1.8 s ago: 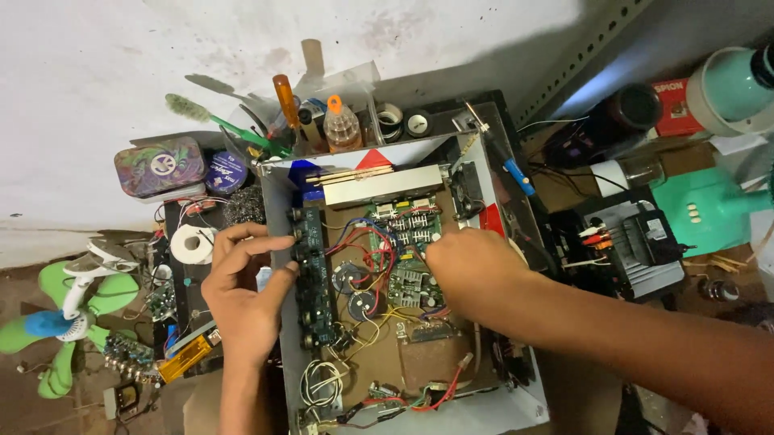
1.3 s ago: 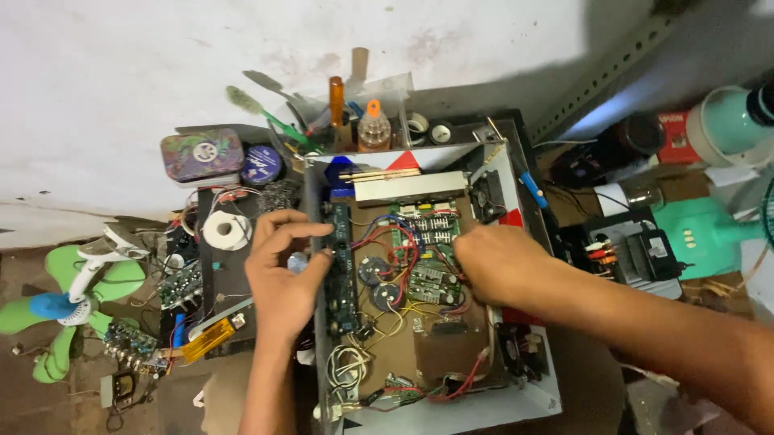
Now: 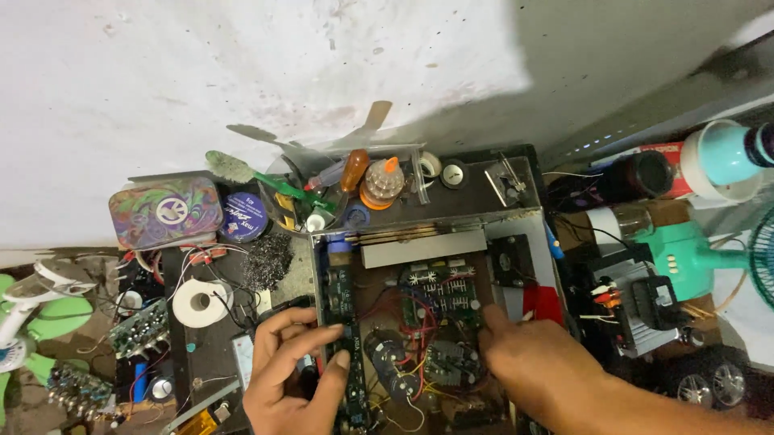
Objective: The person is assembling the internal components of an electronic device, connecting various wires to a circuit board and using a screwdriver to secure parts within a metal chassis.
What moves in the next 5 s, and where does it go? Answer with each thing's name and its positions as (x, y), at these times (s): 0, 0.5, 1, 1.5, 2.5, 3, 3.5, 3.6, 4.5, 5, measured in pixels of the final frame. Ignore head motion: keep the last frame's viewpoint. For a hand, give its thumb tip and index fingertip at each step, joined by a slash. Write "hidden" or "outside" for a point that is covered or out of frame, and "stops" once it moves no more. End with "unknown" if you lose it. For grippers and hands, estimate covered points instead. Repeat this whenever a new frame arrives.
open metal amplifier chassis with circuit boards: (438, 350) (445, 355) (444, 351) (450, 356) (456, 403) (461, 397) (458, 382) (456, 381) (456, 369) (454, 369)
left hand: (343, 364)/(338, 334) (342, 364)/(338, 344) (338, 361)/(333, 343) (343, 367)/(338, 346) (346, 381)/(345, 362) (348, 379)/(347, 361) (346, 374)/(345, 355) stops
right hand: (507, 365)/(502, 353) (504, 368)/(501, 359) (498, 364)/(508, 361) (519, 371)/(516, 358) (516, 337)/(515, 337) (513, 340)/(516, 337) (503, 334)/(510, 324) (502, 332)/(510, 324) (512, 345)/(509, 320) (494, 317)/(484, 307)

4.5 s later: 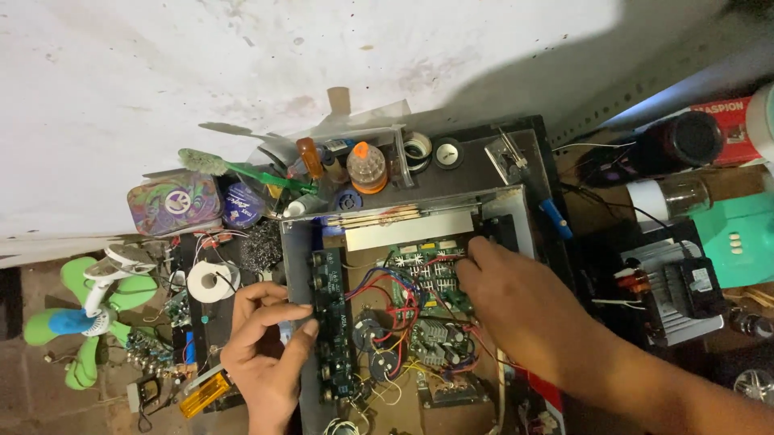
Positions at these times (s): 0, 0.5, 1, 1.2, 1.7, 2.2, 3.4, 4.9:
open metal amplifier chassis with circuit boards: (417, 332) (416, 332) (415, 335) (415, 337) (415, 338) (416, 338) (426, 396) (397, 357)
small screwdriver with yellow and black handle: hidden hidden hidden hidden hidden hidden (528, 214) (549, 180)
left hand: (314, 332)/(308, 315) (314, 332)/(307, 314) (312, 336)/(306, 318) (311, 336)/(305, 319) (311, 335)/(304, 319) (312, 335)/(305, 319) (297, 301)/(290, 290) (269, 280)/(270, 266)
right hand: (475, 310)/(469, 287) (460, 284)/(448, 274) (464, 291)/(447, 278) (459, 285)/(445, 280) (456, 277)/(451, 274) (459, 281)/(450, 277) (503, 225)/(499, 216) (513, 185)/(515, 188)

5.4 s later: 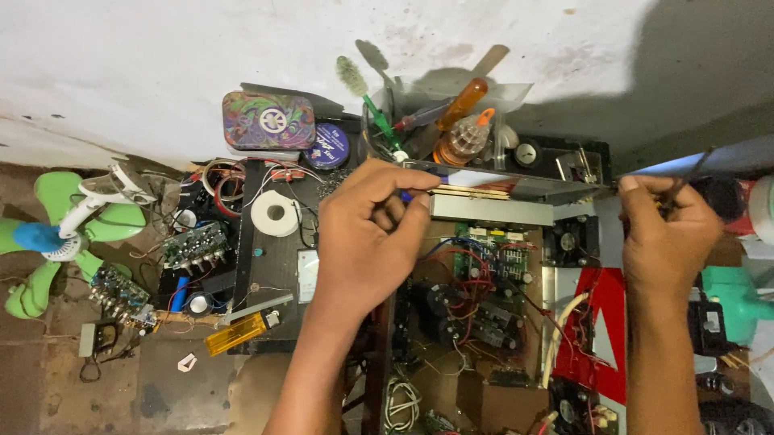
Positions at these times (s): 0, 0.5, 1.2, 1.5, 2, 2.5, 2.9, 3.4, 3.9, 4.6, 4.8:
open metal amplifier chassis with circuit boards: (505, 321) (514, 328) (525, 318) (528, 315) (503, 323) (490, 328) (491, 323) (491, 322) (501, 330) (513, 321) (514, 320)
small screwdriver with yellow and black handle: (677, 190) (671, 204) (673, 208) (680, 199) (619, 176) (584, 172) (589, 172) (588, 166) (598, 171) (606, 178) (608, 178)
left hand: (423, 206)/(437, 189) (424, 204)/(436, 188) (427, 199)/(437, 180) (422, 190)/(432, 175) (412, 198)/(412, 165) (409, 206)/(403, 169) (406, 214)/(401, 189) (419, 222)/(401, 186) (422, 216)/(398, 185) (407, 231)/(396, 191) (406, 230)/(393, 192)
right hand: (632, 184)/(633, 187) (631, 193)/(629, 191) (636, 200)/(632, 196) (645, 193)/(638, 183) (610, 181)/(587, 196) (587, 191)/(568, 210) (587, 188)/(567, 208) (596, 190)/(570, 206) (622, 185)/(572, 207) (633, 184)/(578, 201) (635, 185)/(581, 199)

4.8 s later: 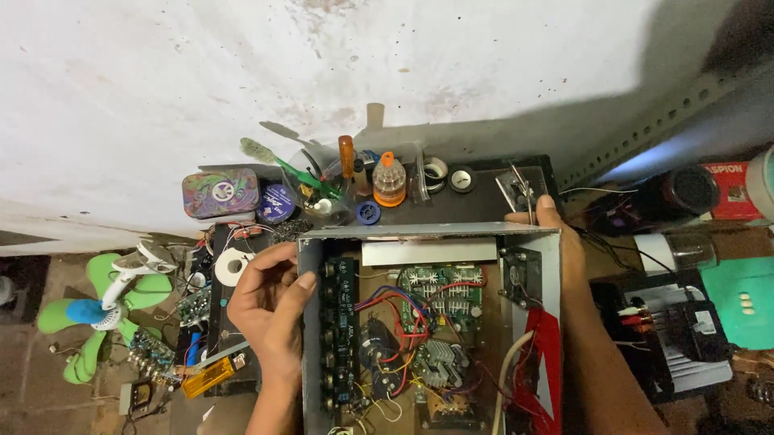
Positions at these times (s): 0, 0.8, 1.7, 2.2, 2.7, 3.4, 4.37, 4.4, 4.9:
left hand: (307, 283)/(293, 252) (313, 278)/(295, 254) (313, 271)/(296, 248) (314, 270)/(296, 244) (318, 271)/(301, 246) stops
right hand: (551, 204)/(512, 222) (545, 201)/(510, 219) (538, 197)/(509, 213) (537, 195)/(518, 202) (532, 195)/(515, 205) (536, 206)/(507, 229) (526, 195)/(500, 216) (526, 194)/(501, 215) (529, 191)/(505, 211)

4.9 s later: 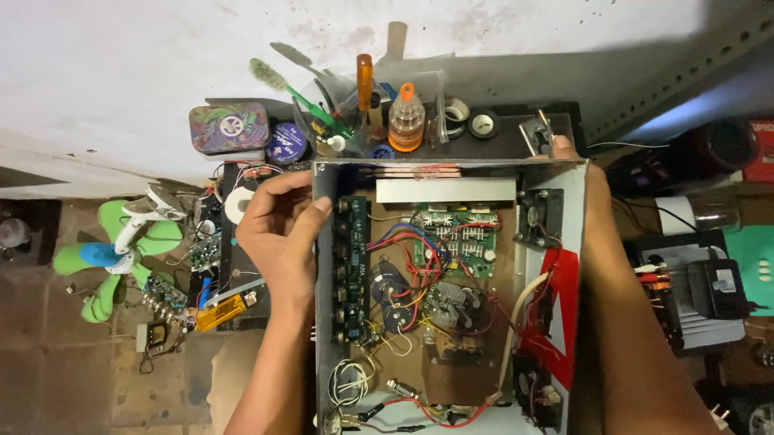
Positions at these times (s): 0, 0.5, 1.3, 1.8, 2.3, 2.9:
small screwdriver with yellow and black handle: (548, 130) (550, 131) (547, 132) (537, 136) (535, 137) (532, 141)
left hand: (329, 203)/(308, 179) (327, 206)/(298, 172) (327, 208)/(299, 172) (326, 209)/(300, 175) (326, 209)/(301, 176) (325, 218)/(306, 185)
right hand: (552, 128)/(523, 153) (556, 139)/(525, 161) (554, 143)/(523, 165) (551, 149)/(520, 171) (554, 154)/(523, 175) (558, 148)/(529, 166)

